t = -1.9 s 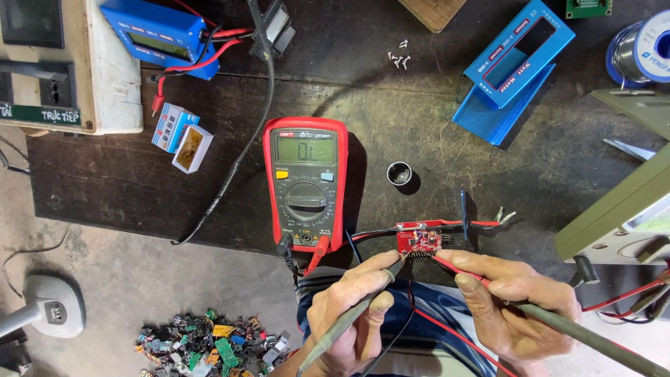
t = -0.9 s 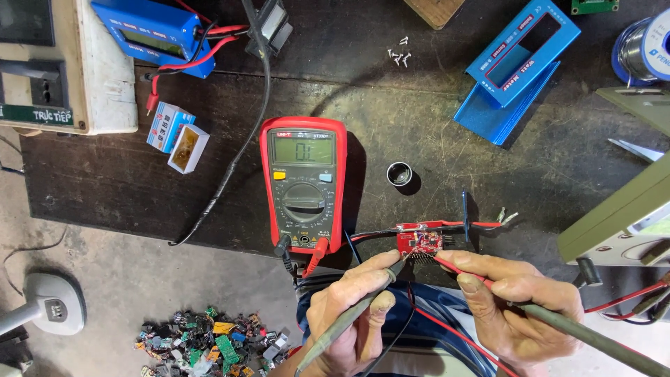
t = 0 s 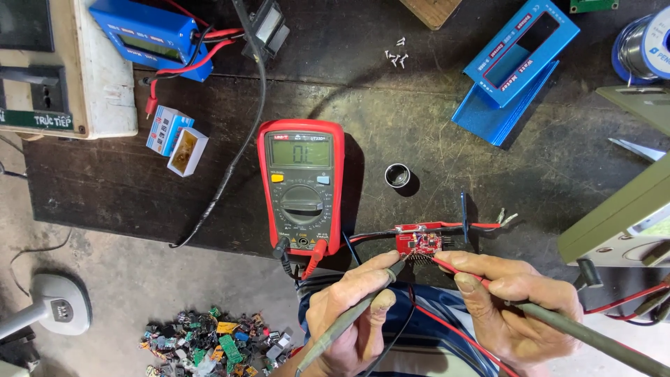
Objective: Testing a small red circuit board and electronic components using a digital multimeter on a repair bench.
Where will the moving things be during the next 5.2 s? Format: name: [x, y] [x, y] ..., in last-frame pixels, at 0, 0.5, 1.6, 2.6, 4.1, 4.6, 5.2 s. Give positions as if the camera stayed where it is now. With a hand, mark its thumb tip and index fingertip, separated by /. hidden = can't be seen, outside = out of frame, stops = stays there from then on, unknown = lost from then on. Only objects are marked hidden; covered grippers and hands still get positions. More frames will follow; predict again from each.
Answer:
black multimeter probe: [349, 316] [349, 316] [350, 315] [346, 319] [353, 311] [283, 361] [248, 315]
red multimeter probe: [529, 309] [528, 308] [527, 307] [502, 274] [548, 319] [552, 323] [519, 296]
left hand: [383, 296]/[383, 276] [381, 296]/[383, 275] [383, 295]/[382, 276] [377, 300]/[376, 278] [352, 333]/[351, 321] [317, 299]/[339, 278] [265, 225]/[268, 213]
right hand: [463, 276]/[504, 285] [466, 275]/[507, 285] [464, 276]/[505, 283] [475, 255]/[471, 264] [505, 287]/[550, 302] [512, 289]/[552, 303] [504, 259]/[479, 296]

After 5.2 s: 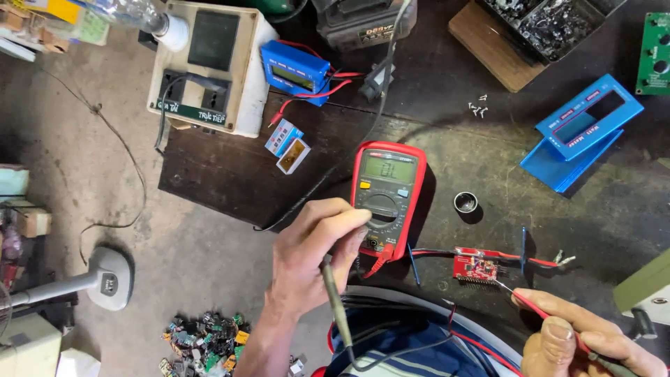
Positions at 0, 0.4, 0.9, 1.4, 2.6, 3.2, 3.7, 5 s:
black multimeter probe: [334, 293] [425, 329] [441, 333] [333, 284] [355, 255] [369, 231] [365, 238] [365, 240]
red multimeter probe: [576, 340] [595, 373] [579, 354] [487, 245] [543, 366] [587, 373] outside [613, 367]
small black cylindrical loupe: [465, 202] [465, 202] [465, 202] [465, 202] [499, 329] [498, 350] [497, 357] [499, 350]
left hand: [358, 225]/[366, 215] [434, 239]/[443, 233] [444, 272]/[433, 271] [356, 231]/[365, 223] [354, 204]/[392, 210] [389, 231]/[394, 216] [381, 238]/[390, 219] [381, 235]/[390, 221]
right hand: [563, 302]/[533, 335] [571, 334]/[571, 346] [531, 308]/[553, 313] [447, 216]/[482, 205] [528, 358]/[520, 316] [483, 364]/[509, 318] [495, 369]/[509, 345] [491, 371]/[504, 323]

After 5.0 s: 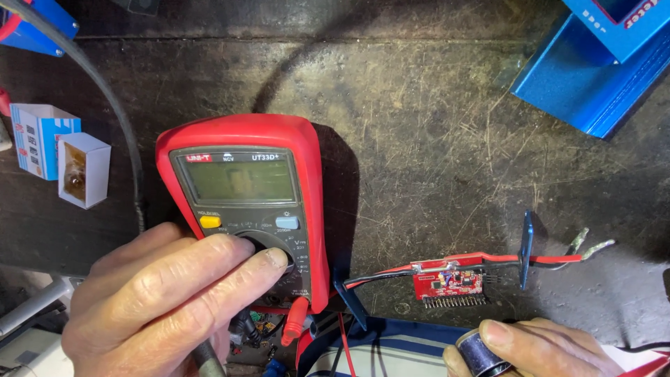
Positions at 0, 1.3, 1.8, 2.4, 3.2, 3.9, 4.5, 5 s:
left hand: [234, 347]/[276, 257] [241, 309]/[274, 258] [244, 303]/[271, 256] [248, 292]/[269, 258] [244, 291]/[265, 258] [240, 294]/[264, 260] [244, 285]/[266, 256] [234, 340]/[269, 260]
right hand: outside/[487, 314] [448, 374]/[488, 307] outside/[469, 314] outside/[476, 327] outside/[480, 324] [454, 325]/[465, 245] [461, 310]/[483, 233] outside/[490, 313]

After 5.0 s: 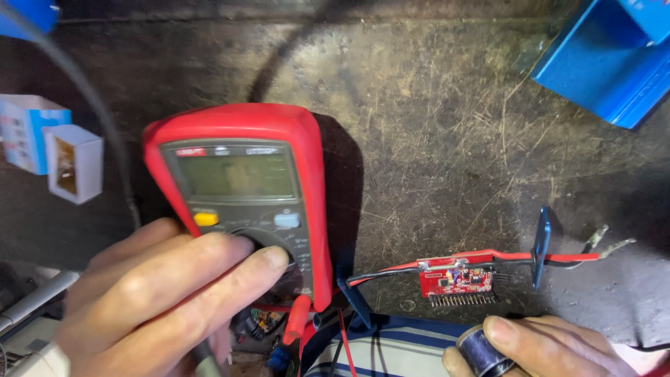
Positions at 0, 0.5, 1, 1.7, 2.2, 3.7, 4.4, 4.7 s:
black multimeter probe: [205, 361] outside [334, 314] [354, 293] [345, 308] outside outside outside
red multimeter probe: hidden [659, 295] [594, 328] [581, 350] [581, 340] [589, 347] outside outside
small black cylindrical loupe: [484, 351] [540, 277] [572, 276] [566, 293] [564, 287] [557, 275] [570, 244] [570, 244]
multimeter rotary dial: [253, 251] [254, 268] hidden hidden hidden [253, 285] stops
left hand: [235, 344]/[271, 258] [234, 286]/[228, 305] [263, 265]/[264, 284] [266, 240]/[290, 257] [253, 234]/[279, 278] outside outside outside
right hand: [475, 376]/[499, 311] [517, 291]/[550, 253] [548, 267]/[581, 323] [536, 287]/[615, 339] [532, 280]/[612, 326] [541, 301]/[600, 328] outside outside

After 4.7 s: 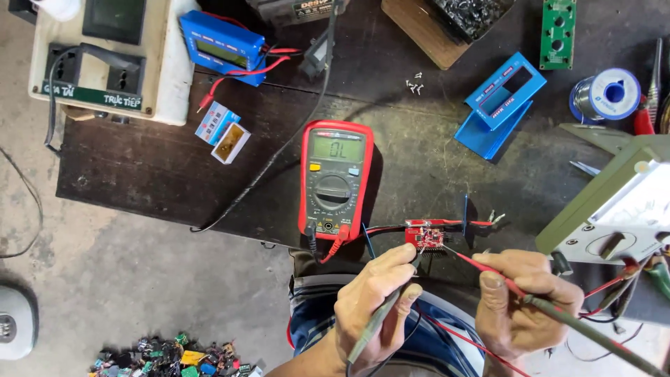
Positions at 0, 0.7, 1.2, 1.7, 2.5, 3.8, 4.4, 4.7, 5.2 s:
black multimeter probe: [379, 314] [371, 296] stops
red multimeter probe: [532, 299] [514, 287] stops
left hand: [410, 289]/[410, 272] [401, 281]/[400, 264] [404, 277]/[402, 260] stops
right hand: [490, 270]/[527, 283] [469, 258]/[466, 255] [467, 259]/[476, 262] [465, 257]/[462, 256] [466, 256]/[476, 274] [469, 254]/[467, 262] [468, 255]/[462, 262] [467, 254]/[462, 264] [467, 258]/[479, 270]

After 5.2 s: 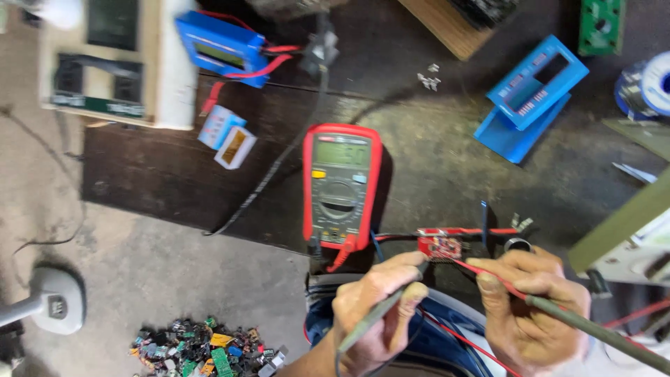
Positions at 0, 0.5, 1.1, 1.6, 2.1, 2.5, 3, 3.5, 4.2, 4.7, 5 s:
black multimeter probe: [380, 309] [375, 318] [376, 310] [373, 311] [332, 309] [263, 294] [323, 264] [322, 265] [302, 309] [395, 354] [394, 334]
red multimeter probe: [537, 303] [535, 294] [536, 301] [553, 306] [548, 306] [545, 301] [539, 292] [540, 297] [553, 310] [516, 311] [508, 297]
left hand: [416, 293]/[415, 270] [406, 298]/[412, 280] [407, 294]/[411, 276] [409, 293]/[409, 272] [319, 345]/[324, 323] [288, 243]/[287, 231] [295, 203]/[336, 198] [290, 210]/[336, 202] [293, 223]/[339, 215] [443, 342]/[435, 318] [420, 292]/[416, 276]
right hand: [487, 267]/[501, 282] [486, 258]/[486, 258] [482, 263]/[495, 271] [506, 272]/[539, 288] [503, 275]/[537, 286] [505, 261]/[499, 269] [497, 248]/[492, 268] [499, 261]/[497, 264] [512, 280]/[544, 292] [500, 255]/[532, 269] [494, 242]/[519, 253]

